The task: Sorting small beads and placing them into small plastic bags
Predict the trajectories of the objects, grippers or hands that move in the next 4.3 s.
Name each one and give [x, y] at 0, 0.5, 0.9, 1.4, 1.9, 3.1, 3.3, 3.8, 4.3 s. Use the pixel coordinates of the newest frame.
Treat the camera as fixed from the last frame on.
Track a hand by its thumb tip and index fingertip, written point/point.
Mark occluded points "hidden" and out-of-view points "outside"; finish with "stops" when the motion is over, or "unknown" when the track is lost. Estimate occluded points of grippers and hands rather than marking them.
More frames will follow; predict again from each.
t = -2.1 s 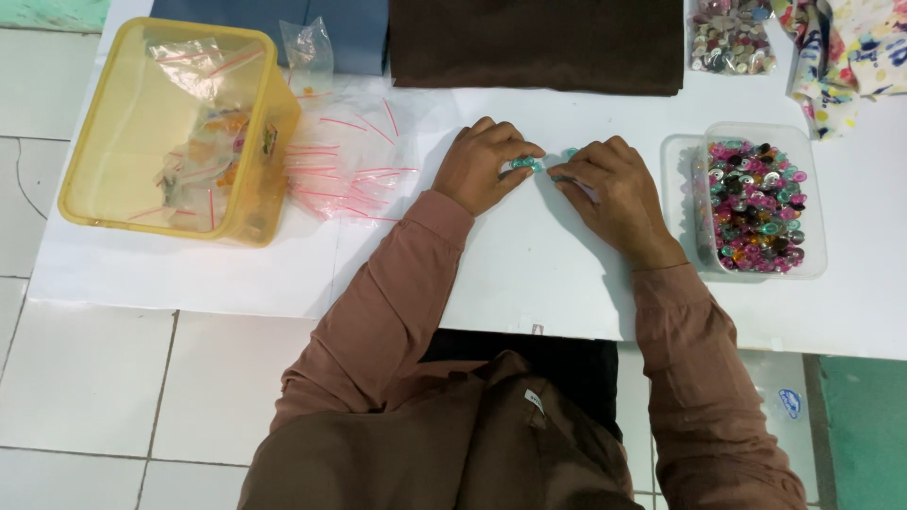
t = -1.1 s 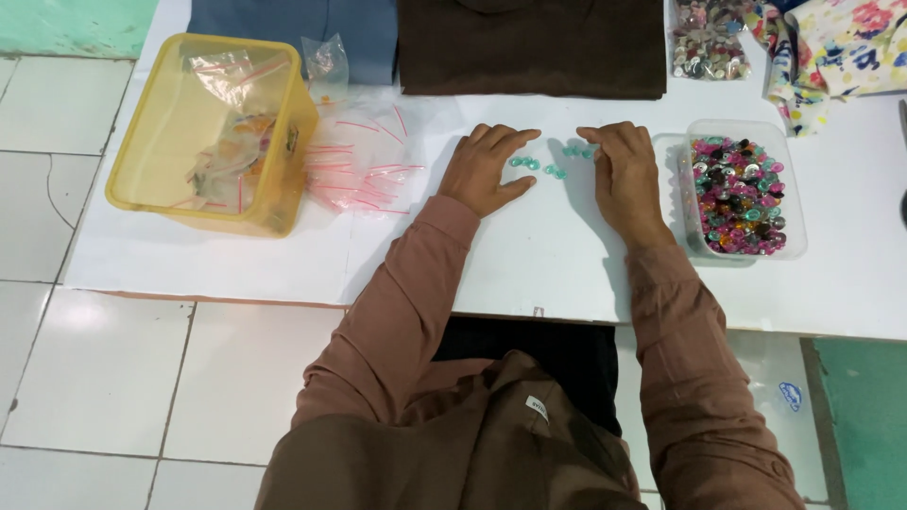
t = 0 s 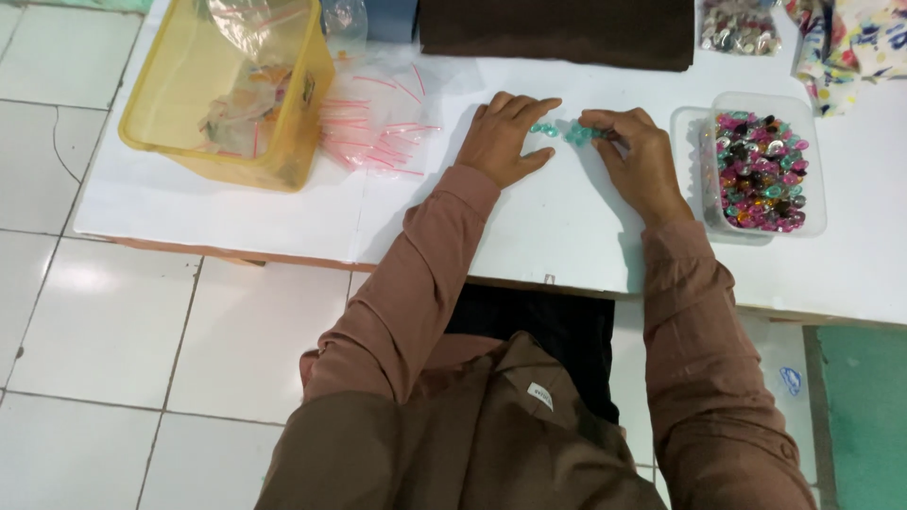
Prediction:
bunch of teal beads: [572, 133] [573, 132] [568, 131] [568, 129] [569, 128] [567, 129] [568, 130] [565, 126] [547, 123]
right hand: [595, 143]/[584, 114] [591, 141]/[580, 114] [590, 139]/[579, 112] [590, 126]/[580, 109] [591, 121]/[583, 101] [595, 139]/[590, 121] [595, 135]/[594, 123] [581, 134]/[580, 118] [568, 140]/[558, 120]

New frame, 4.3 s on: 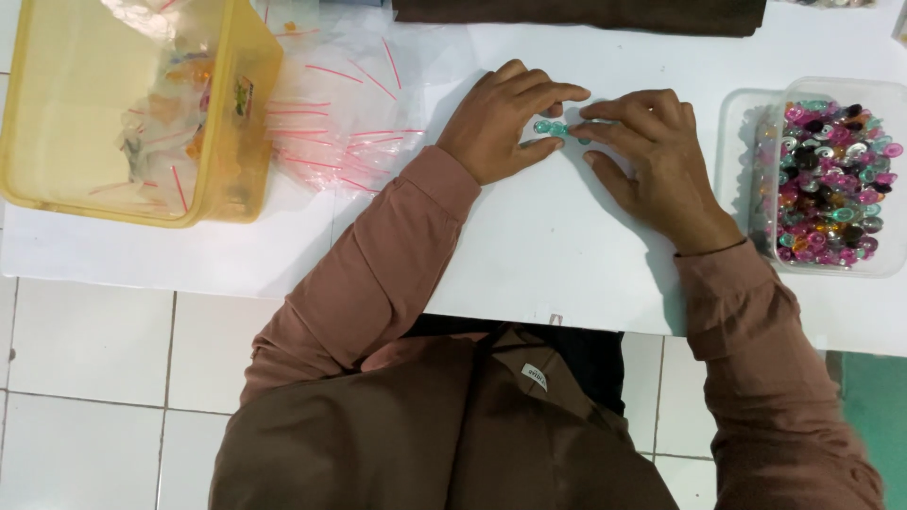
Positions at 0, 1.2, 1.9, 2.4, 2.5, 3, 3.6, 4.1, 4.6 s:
bunch of teal beads: [561, 129] [575, 136] [591, 139] [590, 139] [590, 139] [586, 139] [578, 138] [589, 139] [578, 137]
right hand: [587, 150]/[576, 128] [593, 150]/[585, 123] [633, 141]/[623, 110] [638, 131]/[629, 100] [631, 133]/[623, 100] [614, 146]/[604, 121] [599, 147]/[592, 128] [623, 142]/[615, 120] [601, 148]/[597, 134]

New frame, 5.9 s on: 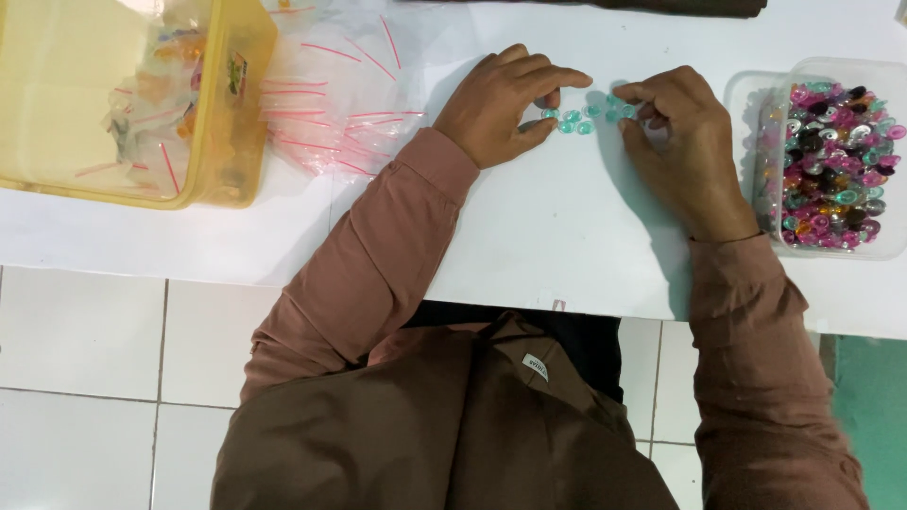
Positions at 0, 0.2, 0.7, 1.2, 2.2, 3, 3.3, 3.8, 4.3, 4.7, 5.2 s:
small clear zip bag: hidden hidden hidden hidden hidden hidden [427, 10] [538, 32] [533, 76] [532, 100] [530, 100]
left hand: [549, 119]/[588, 87] [559, 113]/[592, 72] [638, 119]/[667, 91] [742, 221]/[790, 202] [699, 208]/[770, 204] [412, 86]/outside [423, 59]/outside [527, 31]/[538, 22] [542, 68]/[511, 77] [544, 108]/[521, 91] [561, 97]/[571, 48]
right hand: [629, 121]/[618, 89] [620, 113]/[613, 94] [645, 126]/[651, 122] [872, 168]/[887, 141] [847, 166]/[835, 131] [436, 106]/[421, 64] [463, 93]/[455, 21] [560, 98]/[559, 39] [555, 94]/[555, 73] [538, 109]/[546, 104] [528, 123]/[533, 89]

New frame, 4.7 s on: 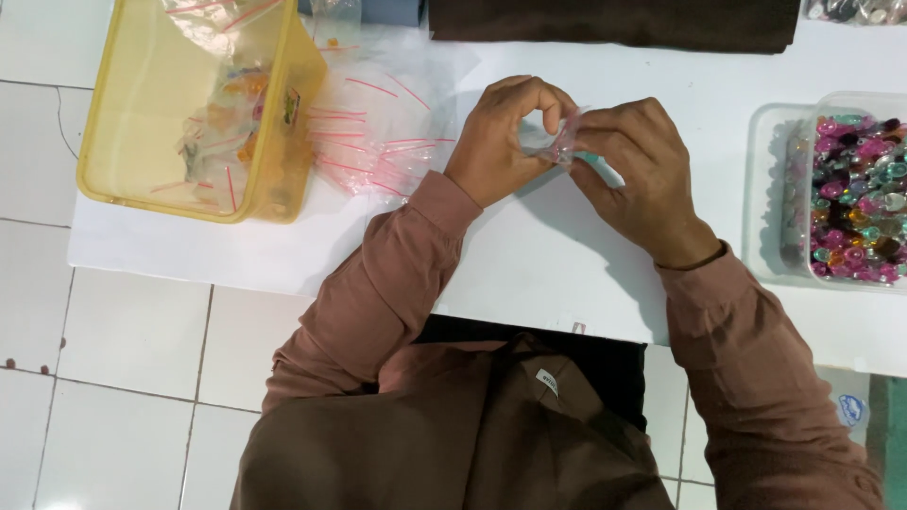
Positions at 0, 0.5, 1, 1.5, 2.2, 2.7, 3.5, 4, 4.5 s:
bunch of teal beads: [616, 150] [616, 150] [616, 150] [616, 150] [596, 151] [597, 150] [585, 154] [592, 155] [598, 143]
small clear zip bag: [556, 137] [554, 137] [555, 124] [547, 119] [546, 105] [546, 107] [548, 101] stops
left hand: [567, 144]/[545, 130] [584, 134]/[593, 91] [572, 140]/[584, 90] [571, 125]/[577, 85] [572, 120]/[564, 68] [570, 126]/[565, 75] [571, 124]/[565, 69] stops
right hand: [561, 146]/[568, 141] [551, 158]/[557, 128] [556, 151]/[559, 120] [552, 167]/[557, 120] [617, 160]/[603, 133] [634, 141]/[615, 123] [592, 83]/[577, 72] [602, 170]/[574, 153] [610, 145]/[588, 135]

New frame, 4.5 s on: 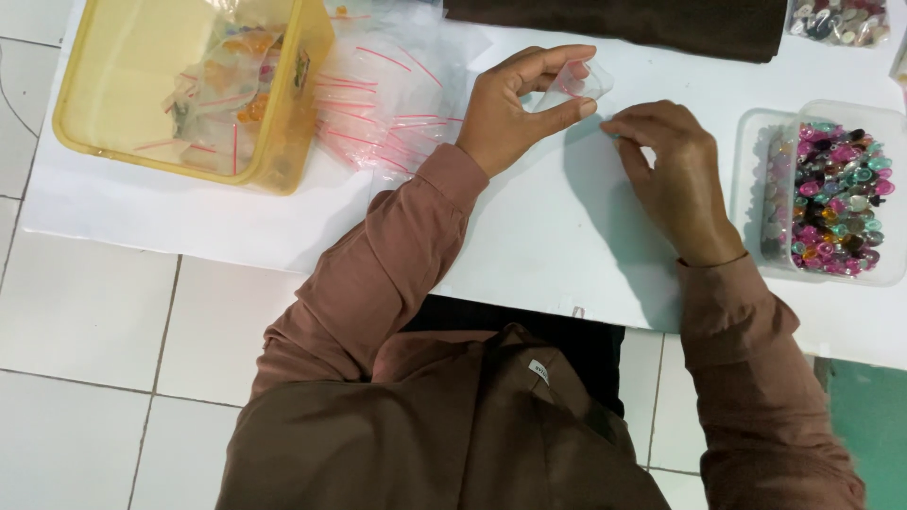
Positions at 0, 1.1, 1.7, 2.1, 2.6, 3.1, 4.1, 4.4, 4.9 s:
bunch of teal beads: [615, 133] [543, 128] [550, 138] [558, 140] [560, 141] [560, 141] [566, 125] [565, 124] [580, 115]
small clear zip bag: [570, 85] [557, 97] [573, 113] [574, 119] [574, 122] [574, 123] [586, 108] [585, 107] [603, 89]
left hand: [592, 106]/[591, 54] [570, 69]/[596, 41] [574, 79]/[609, 68] [583, 93]/[584, 89] [589, 99]/[587, 98] [588, 101]/[583, 104] [576, 80]/[574, 86] [575, 80]/[571, 89] [563, 69]/[565, 46]
right hand: [624, 137]/[605, 124] [621, 70]/[629, 36] [602, 96]/[612, 82] [600, 98]/[605, 94] [598, 99]/[604, 102] [598, 99]/[603, 110] [620, 85]/[618, 91] [618, 86]/[620, 100] [652, 69]/[647, 83]

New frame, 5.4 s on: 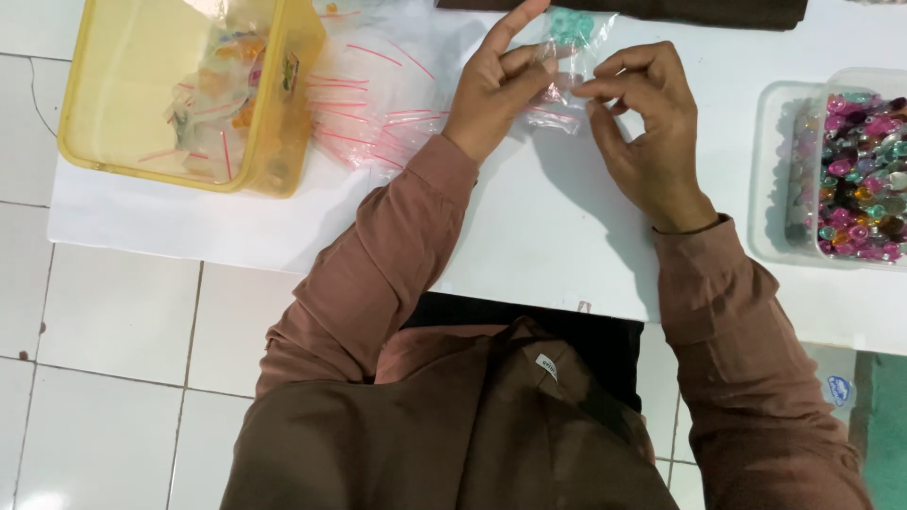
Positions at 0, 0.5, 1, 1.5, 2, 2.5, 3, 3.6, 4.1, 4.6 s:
bunch of teal beads: [570, 28] [594, 70] [584, 89] [573, 90] [576, 75] [578, 96] [592, 110] [582, 91] [587, 91] [592, 85]
small clear zip bag: [567, 69] [578, 95] [578, 101] [584, 91] [577, 75] [582, 90] [605, 76] [596, 72] [618, 56] [626, 68]
left hand: [557, 66]/[545, 0] [580, 88]/[586, 30] [582, 91]/[588, 45] [592, 107]/[588, 42] [566, 78]/[551, 12] [577, 91]/[575, 21] [590, 107]/[581, 34] [580, 101]/[580, 28] [576, 90]/[585, 32] [573, 103]/[591, 33]
right hand: [596, 99]/[576, 91] [621, 66]/[625, 64] [604, 80]/[608, 78] [585, 96]/[597, 88] [622, 99]/[589, 79] [605, 83]/[619, 52] [625, 68]/[637, 51] [592, 105]/[602, 70] [591, 103]/[603, 83] [593, 102]/[605, 82]

